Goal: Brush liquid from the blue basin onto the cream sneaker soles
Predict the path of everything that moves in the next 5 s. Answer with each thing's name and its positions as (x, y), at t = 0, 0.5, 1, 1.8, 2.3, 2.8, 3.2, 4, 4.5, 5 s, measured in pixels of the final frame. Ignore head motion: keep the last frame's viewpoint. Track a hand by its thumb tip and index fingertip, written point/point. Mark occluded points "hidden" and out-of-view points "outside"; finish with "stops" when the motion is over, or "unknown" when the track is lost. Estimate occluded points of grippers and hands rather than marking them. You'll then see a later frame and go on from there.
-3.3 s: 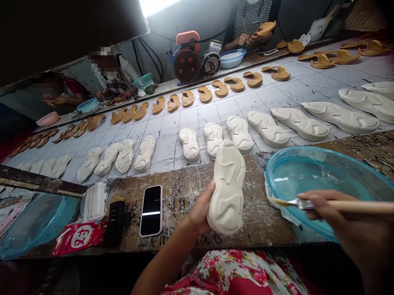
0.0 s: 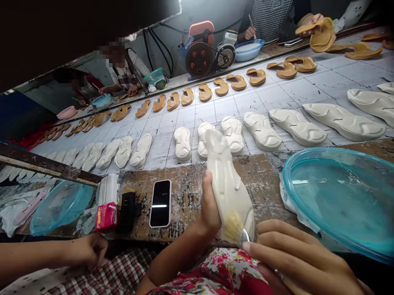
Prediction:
wooden-handled brush: (255, 250) (315, 243) (334, 250) (368, 263) outside outside outside hidden hidden outside
cream sneaker sole: (229, 187) (238, 190) (247, 193) (237, 185) (182, 162) (158, 144) stops
cream sneaker sole: (204, 138) (204, 138) (204, 138) (204, 138) (204, 138) (207, 138) (235, 153) (321, 192) (333, 205) (279, 181)
right hand: (264, 264)/(248, 253) (310, 253)/(303, 247) unknown

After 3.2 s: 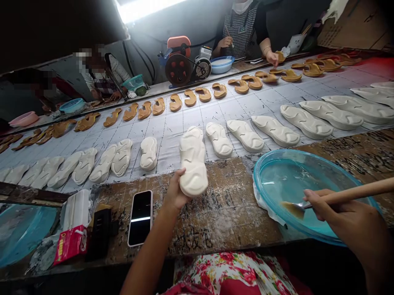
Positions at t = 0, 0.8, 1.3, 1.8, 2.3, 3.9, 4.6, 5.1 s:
wooden-handled brush: (336, 198) (342, 209) (365, 223) (366, 197) (370, 209) outside outside outside
cream sneaker sole: (193, 164) (248, 197) (258, 208) (230, 187) (244, 181) (270, 177) (247, 195) (313, 191)
left hand: (187, 167)/(199, 163) (243, 218)/(252, 233) (236, 205)/(254, 223) (221, 184)/(244, 184) (235, 180)/(256, 181) (259, 171)/(293, 170) (241, 176)/(267, 177) (324, 178)/(347, 203)
right hand: (300, 197)/(307, 206) (330, 216)/(332, 197) (349, 223)/(333, 215) (341, 191)/(340, 197) (351, 208)/(337, 204) (389, 230)/(391, 229) unknown

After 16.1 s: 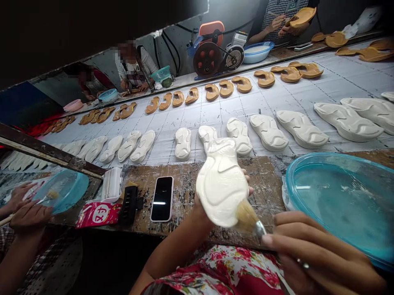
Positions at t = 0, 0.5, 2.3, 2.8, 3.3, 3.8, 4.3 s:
wooden-handled brush: (286, 252) (348, 247) hidden outside outside outside hidden
cream sneaker sole: (222, 182) (234, 186) (162, 143) stops
cream sneaker sole: (208, 136) (208, 136) (216, 140) (244, 147) (340, 197) (381, 205) outside
left hand: (218, 167)/(246, 166) (225, 168)/(264, 174) (208, 140)/(207, 141) (240, 155)/(240, 148) (316, 197)/(322, 215) (355, 218)/(352, 240) (327, 204)/(356, 229)
right hand: (279, 245)/(268, 244) (335, 218)/(318, 210) unknown

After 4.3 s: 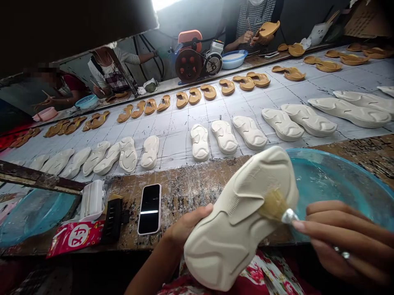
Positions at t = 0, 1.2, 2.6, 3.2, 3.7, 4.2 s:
wooden-handled brush: hidden (344, 243) outside outside outside outside
cream sneaker sole: (240, 217) (255, 181) (277, 177) (268, 204) (348, 199) (366, 151)
left hand: (211, 205)/(231, 223) (236, 181)/(261, 188) (244, 170)/(281, 172) (246, 180)/(276, 183) (297, 181)/(347, 202) (343, 181)/(333, 164)

